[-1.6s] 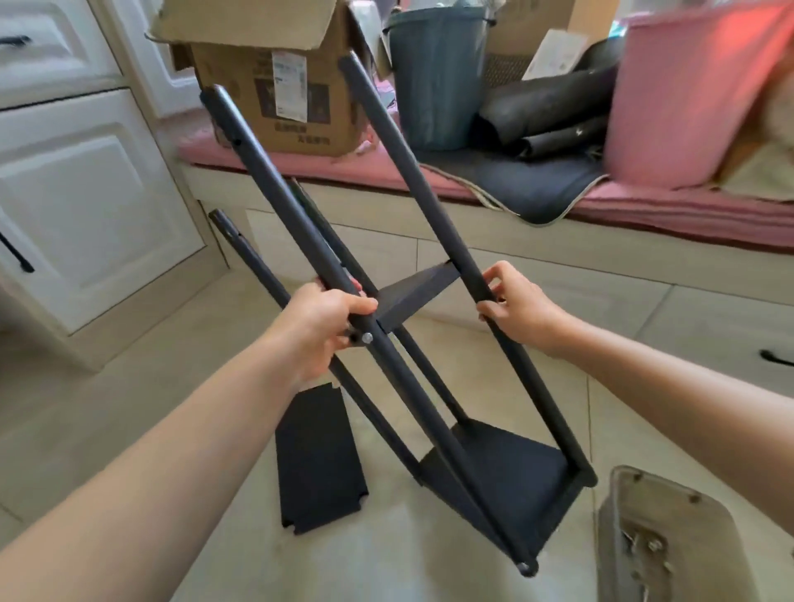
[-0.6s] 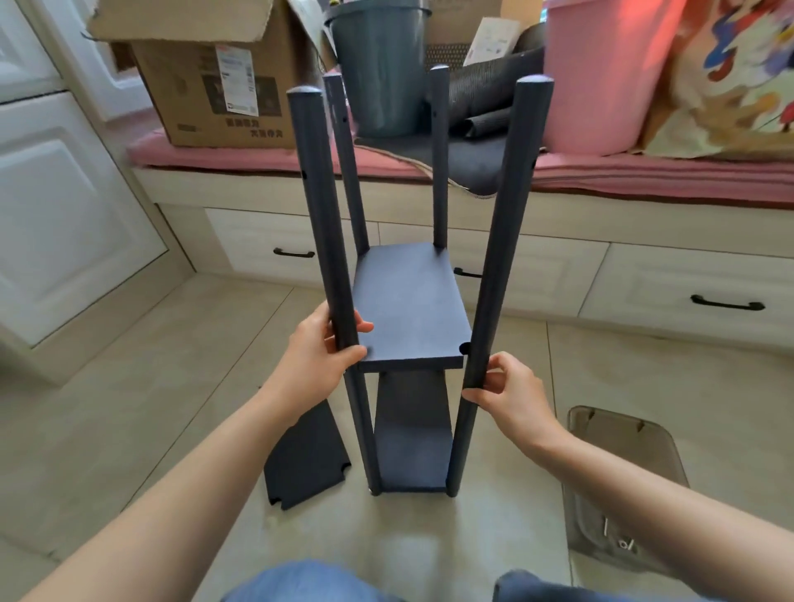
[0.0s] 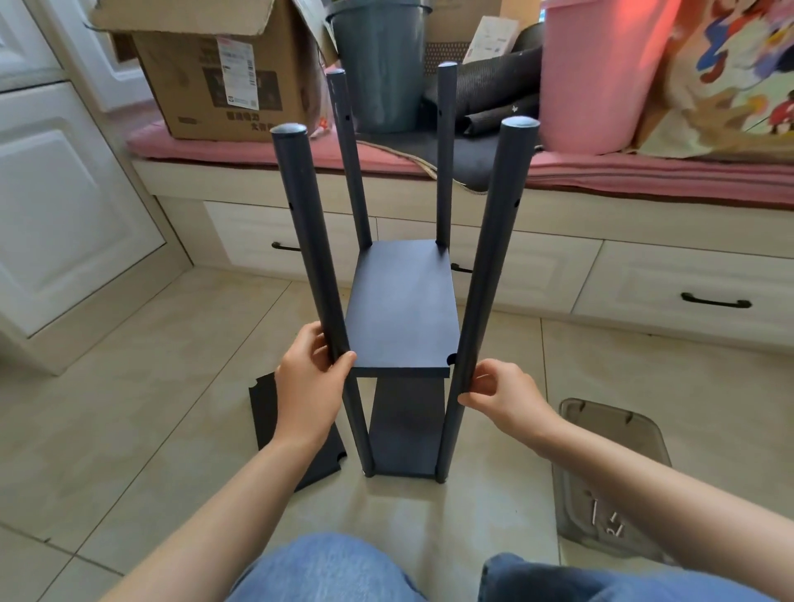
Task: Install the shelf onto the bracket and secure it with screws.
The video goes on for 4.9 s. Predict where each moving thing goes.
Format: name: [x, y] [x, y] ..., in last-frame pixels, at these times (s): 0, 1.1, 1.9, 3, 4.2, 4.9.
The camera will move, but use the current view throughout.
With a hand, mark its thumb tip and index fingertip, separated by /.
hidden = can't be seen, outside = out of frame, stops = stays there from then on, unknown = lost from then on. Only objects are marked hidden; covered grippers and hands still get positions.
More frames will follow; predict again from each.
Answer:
black metal shelf rack: [402, 310] [400, 298] [400, 296] [431, 289] [437, 300] [433, 299]
translucent gray plastic hardware bin: [613, 484] [613, 484] [613, 484] [613, 484] [588, 472] [537, 475]
left hand: [353, 353]/[344, 327] [435, 366]/[440, 315] [426, 372]/[434, 325] [485, 371]/[458, 325] [493, 368]/[463, 337] [491, 368]/[463, 335]
right hand: [460, 397]/[463, 382] [471, 309]/[466, 278] [457, 303]/[453, 271] [496, 302]/[494, 264] [519, 457]/[534, 441] [516, 455]/[513, 455]

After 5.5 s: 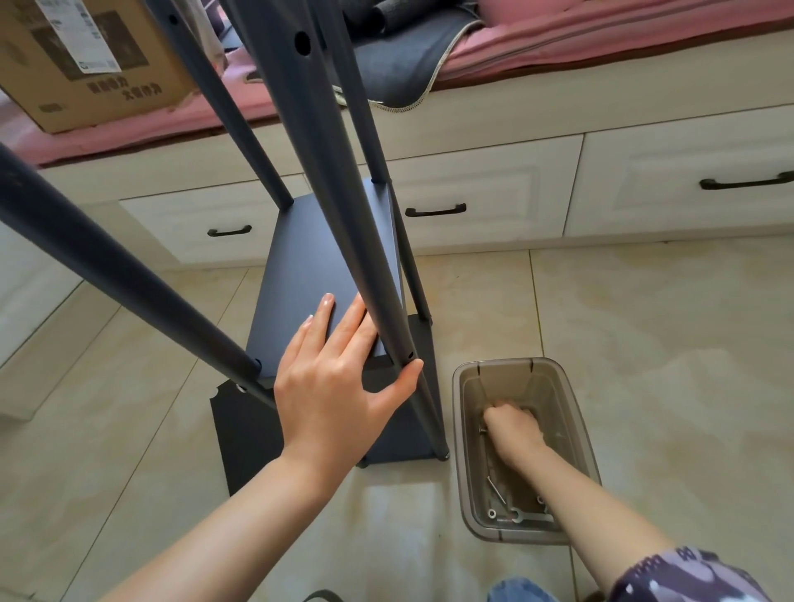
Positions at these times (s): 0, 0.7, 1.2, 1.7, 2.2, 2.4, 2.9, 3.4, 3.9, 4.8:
silver screw: hidden [481, 394] [412, 384] [409, 375] [406, 372] [402, 367] [401, 369] [407, 371] [407, 370] [406, 362]
left hand: [408, 355]/[377, 314] [413, 360]/[375, 309] [411, 368]/[369, 306] [410, 369]/[367, 309] [409, 369]/[366, 306] [410, 371]/[367, 305] [409, 370]/[364, 306] [407, 370]/[364, 307] [397, 378]/[368, 303] [367, 355]/[367, 293]
right hand: [503, 429]/[492, 419] [472, 410]/[481, 402] [410, 401]/[413, 400] [415, 388]/[412, 387] [405, 381]/[404, 380] [399, 377]/[402, 375] [396, 375]/[408, 381] [404, 380]/[408, 379] [408, 377]/[409, 384] [411, 357]/[412, 380]

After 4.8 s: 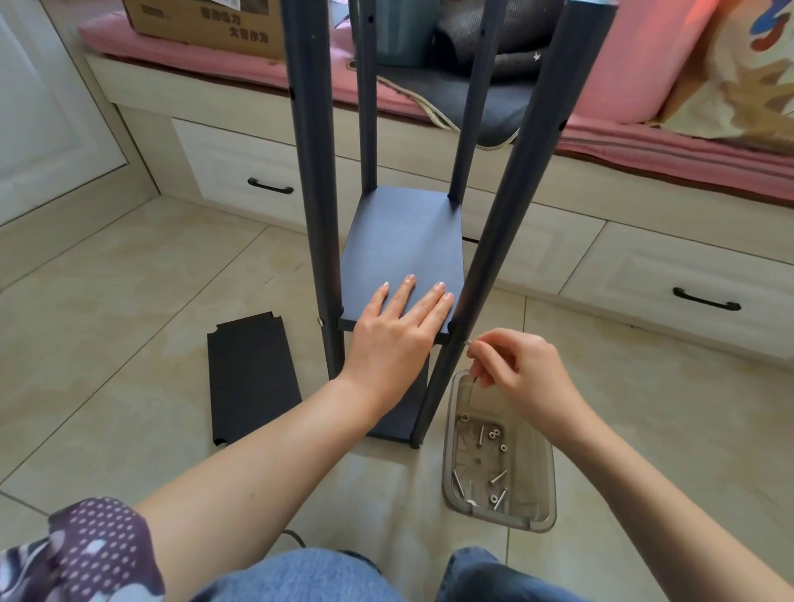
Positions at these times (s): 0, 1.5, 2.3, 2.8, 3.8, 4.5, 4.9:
silver screw: [469, 344] [463, 344] [467, 344] [465, 344] [459, 347] [449, 336] [446, 337]
left hand: [425, 332]/[445, 283] [419, 337]/[438, 291] [419, 336]/[439, 292] [430, 333]/[421, 364] [419, 314]/[422, 310] stops
right hand: [474, 341]/[468, 359] [461, 349]/[467, 353] [473, 347]/[470, 351] [468, 346]/[470, 289] [462, 350]/[451, 307] [457, 344]/[448, 311] [450, 342]/[441, 308]

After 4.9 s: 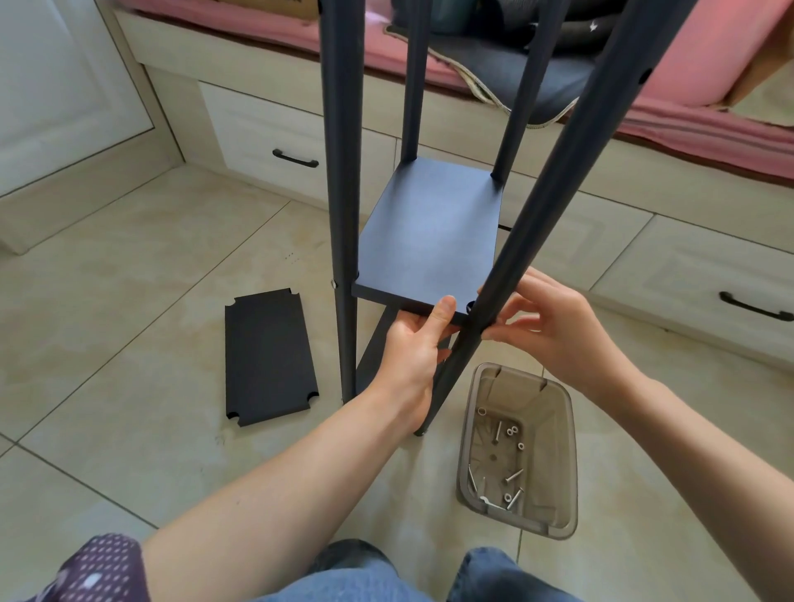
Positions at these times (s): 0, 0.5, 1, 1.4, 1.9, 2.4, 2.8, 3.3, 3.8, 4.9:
left hand: [452, 298]/[455, 297] [443, 296]/[451, 296] [447, 301]/[447, 325] [486, 344]/[474, 272] [483, 321]/[472, 274] [477, 326]/[460, 265] [472, 329]/[451, 282] [476, 324]/[453, 284] [476, 323]/[454, 284] [492, 331]/[462, 297]
right hand: [483, 334]/[477, 295] [483, 328]/[477, 284] [476, 329]/[471, 300] [475, 327]/[467, 296] [470, 268]/[451, 291] [466, 272]/[443, 286] [518, 392]/[505, 396] [477, 485]/[473, 482] [467, 488]/[467, 466] [471, 343]/[466, 344]

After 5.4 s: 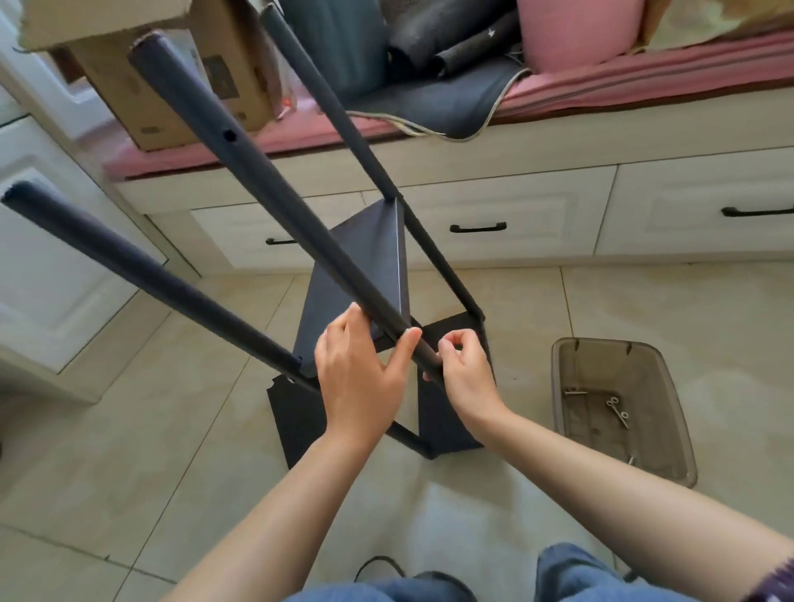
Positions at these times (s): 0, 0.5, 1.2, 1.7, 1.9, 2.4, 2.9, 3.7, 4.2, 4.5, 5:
black metal shelf rack: [360, 279] [286, 355] [264, 399] [271, 409] [271, 409] [271, 402] [277, 399] [278, 395] stops
small silver nut: [439, 355] hidden hidden hidden hidden [331, 444] [336, 443] [316, 446] hidden hidden hidden
left hand: [413, 326]/[389, 314] [303, 397]/[280, 370] [278, 456]/[268, 440] [285, 473]/[236, 487] [288, 477]/[190, 512] [289, 485]/[279, 408] [293, 479]/[298, 434] [298, 473]/[298, 399] [298, 476]/[297, 425] stops
right hand: [444, 338]/[439, 343] [378, 363]/[375, 366] [338, 407]/[336, 411] [333, 428]/[333, 434] [333, 430]/[333, 435] [333, 434]/[335, 440] [336, 440]/[338, 443] [316, 444]/[309, 448] [296, 464]/[295, 460] stops

